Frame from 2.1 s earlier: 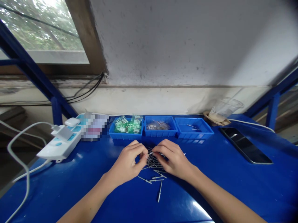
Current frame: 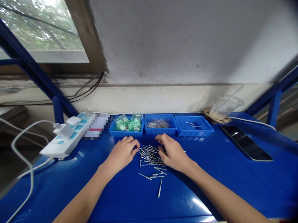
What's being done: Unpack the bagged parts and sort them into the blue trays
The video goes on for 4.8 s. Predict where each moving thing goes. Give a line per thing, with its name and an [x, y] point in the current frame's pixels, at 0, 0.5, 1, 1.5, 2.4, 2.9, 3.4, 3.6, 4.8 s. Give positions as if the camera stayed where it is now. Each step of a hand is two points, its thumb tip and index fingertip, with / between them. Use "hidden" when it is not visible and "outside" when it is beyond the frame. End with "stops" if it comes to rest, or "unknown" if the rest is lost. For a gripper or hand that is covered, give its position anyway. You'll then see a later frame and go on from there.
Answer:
silver blind rivet: hidden hidden [144, 144] [151, 146] hidden hidden hidden hidden hidden
left hand: [138, 148]/[138, 149] [139, 147]/[139, 146] [137, 143]/[138, 146] [145, 146]/[147, 147] [139, 153]/[142, 154] [141, 145]/[141, 152] [144, 147]/[145, 152] [146, 149]/[148, 152] [141, 151]/[140, 153]
right hand: [163, 149]/[155, 141] [156, 150]/[151, 143] [156, 149]/[151, 143] [155, 148]/[154, 149] [193, 120]/[197, 116] [152, 157]/[149, 151] [156, 151]/[154, 151] [158, 148]/[156, 149] [158, 144]/[156, 140]

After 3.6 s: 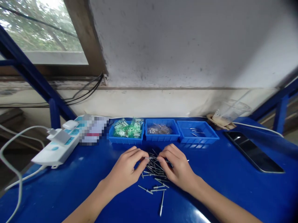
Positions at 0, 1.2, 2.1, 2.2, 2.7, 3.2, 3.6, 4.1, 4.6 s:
silver blind rivet: hidden hidden [149, 159] [150, 157] [153, 157] [151, 159] [197, 135] hidden hidden
left hand: [147, 159]/[148, 162] [141, 160]/[140, 162] [144, 157]/[145, 161] [147, 158]/[147, 158] [147, 157]/[148, 159] [146, 156]/[146, 162] [143, 156]/[146, 158] [140, 160]/[146, 160] [140, 152]/[141, 155]
right hand: [160, 158]/[158, 159] [160, 153]/[157, 148] [154, 161]/[153, 160] [156, 158]/[155, 159] [158, 159]/[154, 157] [158, 161]/[154, 159] [204, 126]/[198, 125] [166, 146]/[163, 142] [155, 160]/[153, 149]

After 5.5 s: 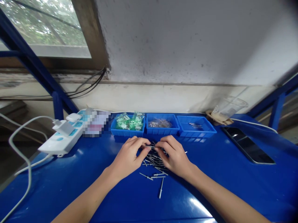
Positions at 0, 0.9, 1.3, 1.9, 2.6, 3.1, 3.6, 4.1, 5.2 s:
silver blind rivet: hidden hidden [151, 149] [153, 148] [153, 146] [153, 148] [151, 146] [195, 125] hidden
left hand: [149, 147]/[150, 147] [142, 149]/[143, 154] [147, 145]/[150, 150] [149, 147]/[150, 151] [147, 145]/[150, 148] [146, 146]/[148, 148] [145, 143]/[146, 147] [140, 154]/[140, 159] [146, 148]/[149, 147]
right hand: [158, 149]/[155, 147] [186, 124]/[192, 117] [156, 151]/[153, 150] [159, 148]/[156, 148] [157, 150]/[156, 149] [160, 148]/[157, 149] [156, 149]/[154, 150] [194, 122]/[199, 120] [157, 149]/[155, 149]

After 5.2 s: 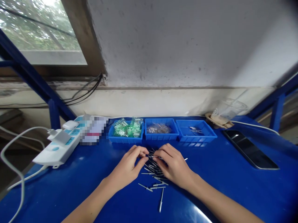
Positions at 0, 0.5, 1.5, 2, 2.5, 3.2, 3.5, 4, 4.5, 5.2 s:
silver blind rivet: hidden hidden hidden hidden hidden hidden [151, 155] [153, 156] [192, 129] hidden
left hand: [145, 157]/[148, 156] [146, 156]/[148, 159] [144, 153]/[144, 157] [145, 150]/[142, 159] [146, 153]/[147, 158] [143, 157]/[143, 161] [146, 152]/[143, 159] [143, 152]/[145, 156] [147, 157]/[152, 154] [148, 155]/[150, 156]
right hand: [156, 158]/[154, 158] [156, 157]/[156, 160] [168, 147]/[167, 144] [154, 159]/[152, 159] [155, 159]/[154, 156] [192, 128]/[192, 126] [153, 159]/[151, 155] [155, 160]/[154, 156] [195, 127]/[195, 129] [157, 154]/[156, 155]

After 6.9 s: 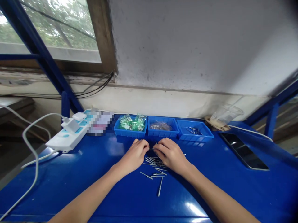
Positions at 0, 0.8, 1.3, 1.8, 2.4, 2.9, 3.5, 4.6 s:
silver blind rivet: [153, 149] [155, 146] [154, 146] [158, 140] hidden hidden hidden hidden
silver blind rivet: hidden hidden hidden hidden [149, 152] [153, 148] [182, 125] hidden
left hand: [147, 146]/[148, 151] [150, 146]/[153, 147] [148, 144]/[154, 147] [145, 146]/[152, 141] [144, 150]/[143, 154] [150, 147]/[149, 150] [156, 154]/[153, 152] [149, 145]/[152, 147]
right hand: [156, 150]/[154, 149] [158, 148]/[156, 147] [158, 148]/[155, 146] [166, 142]/[163, 142] [161, 145]/[161, 142] [157, 149]/[156, 149] [185, 130]/[184, 128] [156, 151]/[156, 151]

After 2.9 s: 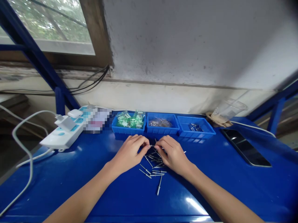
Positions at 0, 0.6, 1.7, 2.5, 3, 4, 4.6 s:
silver blind rivet: [152, 146] [182, 122] hidden hidden hidden hidden hidden
left hand: [149, 145]/[148, 148] [156, 152]/[152, 149] [148, 143]/[151, 145] [149, 145]/[151, 147] [150, 144]/[151, 151] [150, 140]/[151, 140] [152, 139]/[153, 138]
right hand: [156, 147]/[155, 147] [186, 127]/[185, 125] [156, 149]/[155, 149] [157, 146]/[157, 147] [160, 147]/[157, 146] [162, 145]/[161, 140] [160, 143]/[157, 143]

